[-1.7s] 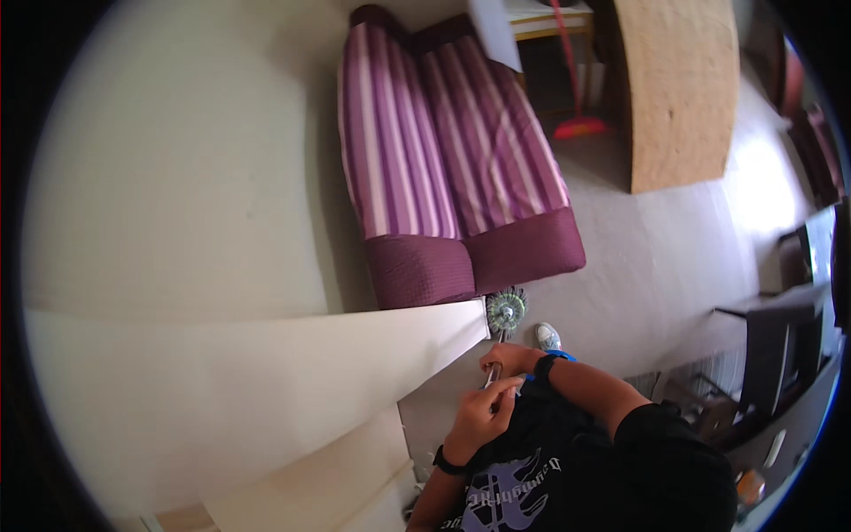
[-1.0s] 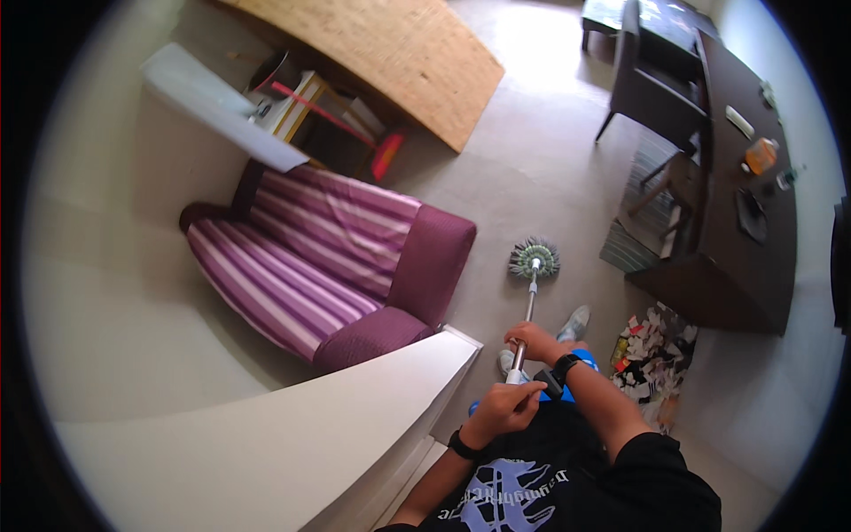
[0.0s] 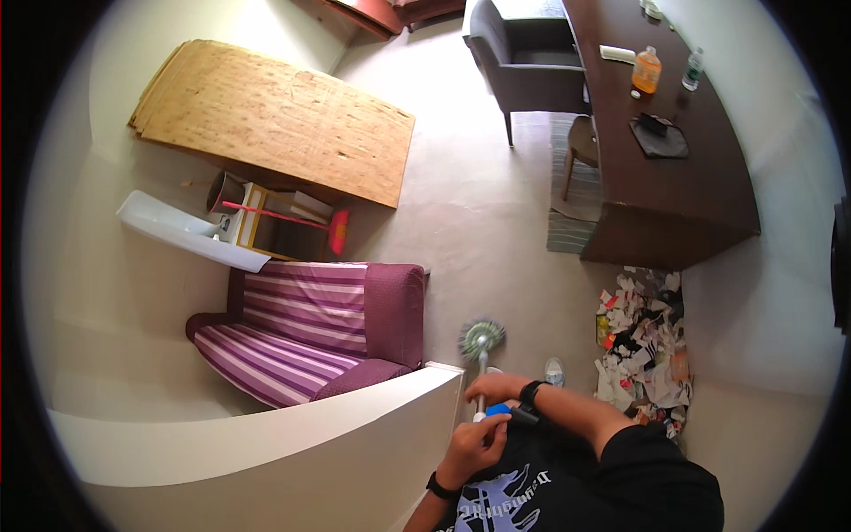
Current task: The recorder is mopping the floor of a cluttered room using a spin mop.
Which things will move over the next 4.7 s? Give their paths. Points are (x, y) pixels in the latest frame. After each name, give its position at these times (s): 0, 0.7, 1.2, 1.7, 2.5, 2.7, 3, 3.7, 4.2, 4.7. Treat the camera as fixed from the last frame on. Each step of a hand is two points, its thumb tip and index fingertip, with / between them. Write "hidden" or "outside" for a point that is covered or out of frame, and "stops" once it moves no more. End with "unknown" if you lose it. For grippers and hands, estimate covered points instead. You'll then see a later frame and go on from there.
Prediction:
spin mop with green-grey head and metal handle: (483, 346) (490, 350) (546, 304) (482, 411) (472, 413) (540, 328) (566, 287) (423, 288) (402, 274) (355, 191)
left hand: (502, 424)/(508, 416) (545, 436)/(551, 428) (547, 432)/(553, 424) (489, 500)/(491, 493) (523, 508)/(524, 504) (546, 453)/(548, 449) (548, 406)/(550, 403) (513, 350)/(515, 343) (449, 285)/(456, 276) (391, 217)/(393, 213)
right hand: (482, 405)/(472, 402) (499, 412)/(488, 409) (534, 385)/(525, 385) (500, 455)/(491, 458) (516, 448)/(511, 447) (544, 396)/(538, 393) (540, 363)/(536, 359) (476, 331)/(476, 327) (454, 298)/(456, 294) (399, 237)/(402, 233)

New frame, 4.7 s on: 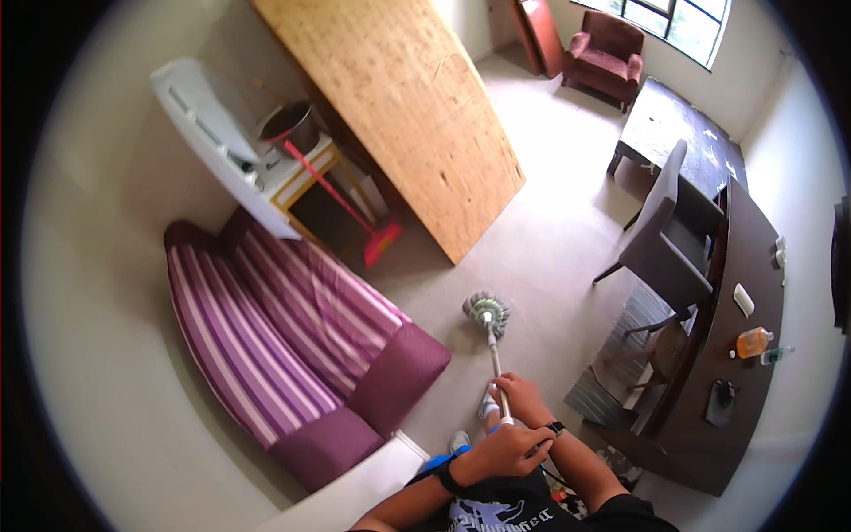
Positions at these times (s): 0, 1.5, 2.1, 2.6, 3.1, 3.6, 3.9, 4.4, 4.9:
spin mop with green-grey head and metal handle: (488, 321) (523, 203) (535, 169) (567, 144) (601, 136) (599, 103) (589, 96) (575, 55) (610, 62)
left hand: (549, 448)/(552, 442) (554, 254)/(553, 257) (546, 192)/(546, 196) (589, 159)/(587, 163) (636, 140)/(632, 144) (639, 98)/(634, 102) (626, 85)/(623, 90) (615, 66)/(611, 69) (616, 50)/(616, 51)
right hand: (493, 389)/(496, 381) (508, 270)/(511, 271) (520, 228)/(523, 232) (547, 188)/(548, 191) (589, 175)/(585, 173) (606, 137)/(607, 138) (600, 123)/(599, 122) (587, 83)/(588, 84) (601, 82)/(600, 83)

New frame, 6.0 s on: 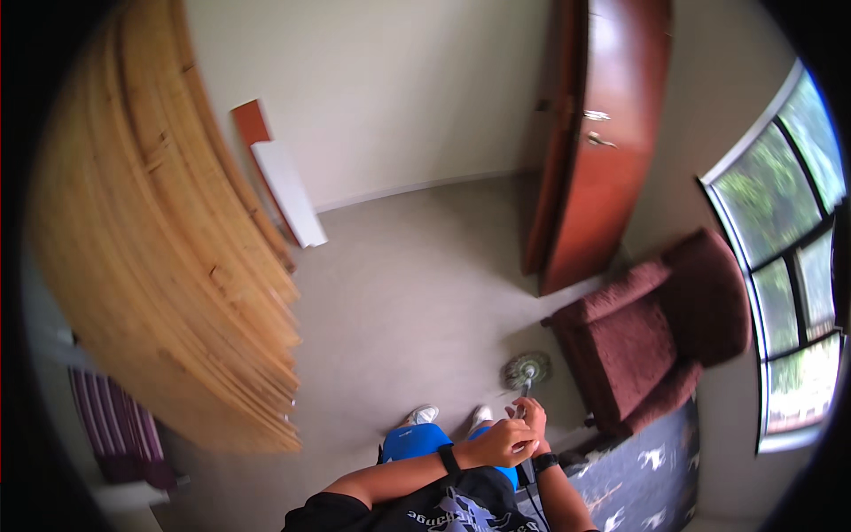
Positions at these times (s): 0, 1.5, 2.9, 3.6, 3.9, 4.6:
spin mop with green-grey head and metal handle: (529, 375) outside outside outside hidden outside
left hand: (535, 445)/(527, 447) (357, 531)/(361, 529) outside unknown
right hand: (507, 412)/(514, 406) (356, 530)/(346, 530) outside outside outside outside

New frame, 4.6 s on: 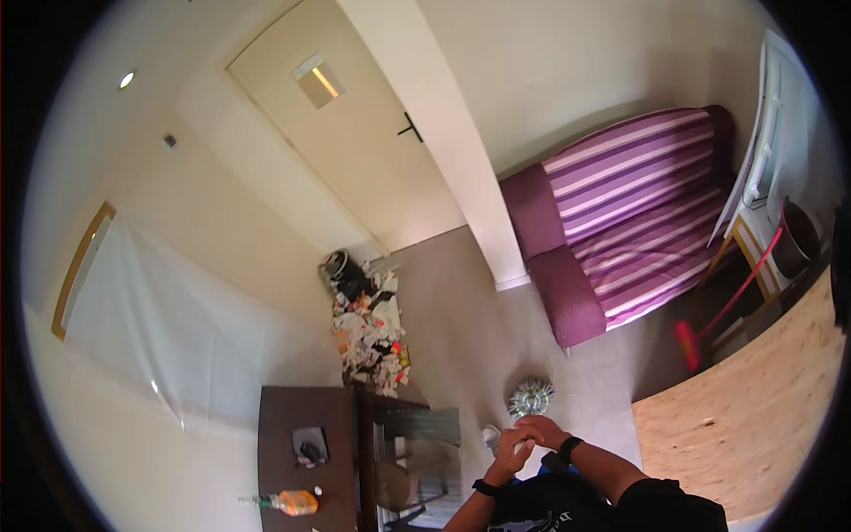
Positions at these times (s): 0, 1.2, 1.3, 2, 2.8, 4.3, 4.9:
spin mop with green-grey head and metal handle: (531, 400) (384, 286) (389, 284) (401, 230) (476, 262) (522, 355) (559, 493)
left hand: (536, 442)/(541, 438) (418, 320)/(411, 314) (416, 314)/(408, 307) (376, 243)/(377, 236) (401, 276)/(402, 273) (471, 318)/(481, 338) (505, 442)/(519, 475)
right hand: (518, 434)/(516, 427) (429, 325)/(427, 318) (430, 321)/(428, 315) (405, 274)/(400, 265) (435, 286)/(438, 285) (504, 347)/(510, 356) (540, 435)/(547, 445)

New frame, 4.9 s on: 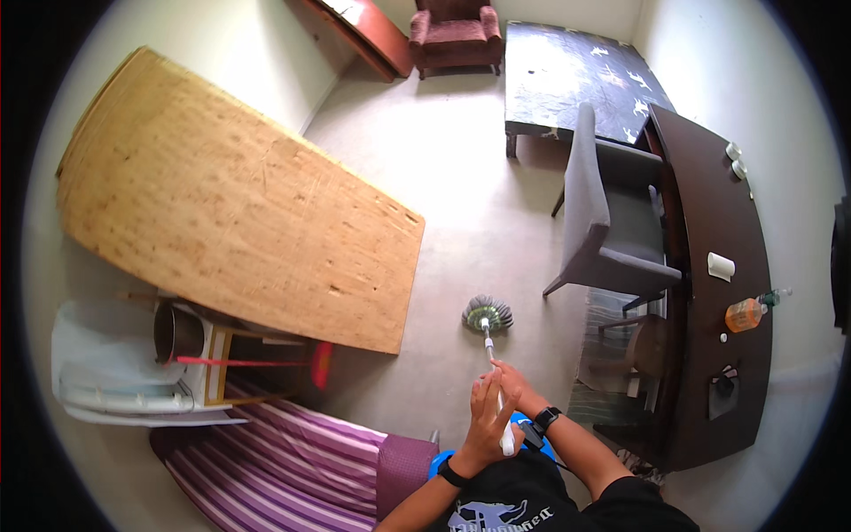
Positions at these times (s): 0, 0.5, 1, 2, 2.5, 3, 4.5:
spin mop with green-grey head and metal handle: (485, 325) (484, 251) (453, 166) (459, 100) (447, 64) (430, 66) (396, 33)
left hand: (518, 422)/(515, 384) (541, 313)/(535, 261) (508, 184)/(512, 148) (503, 93)/(505, 91) (499, 57)/(501, 54) (472, 47)/(472, 47) (427, 7)/(427, 7)
right hand: (487, 389)/(484, 374) (494, 322)/(491, 302) (491, 220)/(490, 211) (484, 134)/(478, 129) (476, 92)/(472, 86) (463, 80)/(460, 80) (419, 44)/(414, 46)

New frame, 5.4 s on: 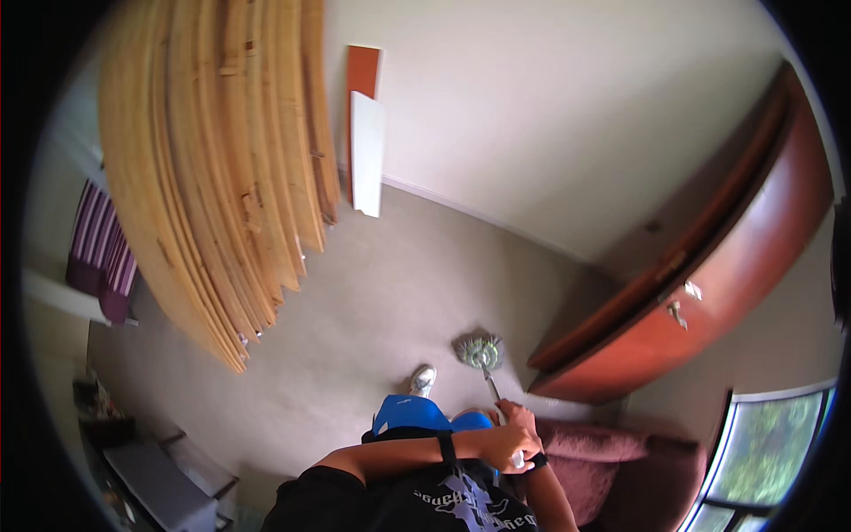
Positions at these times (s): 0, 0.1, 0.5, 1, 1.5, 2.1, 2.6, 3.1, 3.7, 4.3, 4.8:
spin mop with green-grey head and metal handle: (481, 356) (471, 357) (354, 282) (336, 357) (227, 445) (188, 471) (143, 441) (116, 420) (95, 399) (63, 355) (72, 347)
left hand: (528, 468)/(518, 459) (541, 456)/(526, 449) (531, 388)/(515, 390) (456, 368)/(450, 384) (317, 394)/(319, 405) (199, 448)/(203, 454) (158, 465)/(153, 463) (116, 440)/(114, 439) (82, 409)/(82, 406) (67, 368)/(64, 368) (66, 355)/(66, 353)
right hand: (490, 414)/(499, 405) (489, 404)/(497, 396) (446, 350)/(442, 340) (413, 371)/(408, 364) (301, 412)/(295, 411) (220, 454)/(220, 452) (185, 460)/(182, 455) (152, 443)/(152, 440) (118, 407)/(119, 406) (84, 368)/(81, 369) (92, 368)/(91, 368)

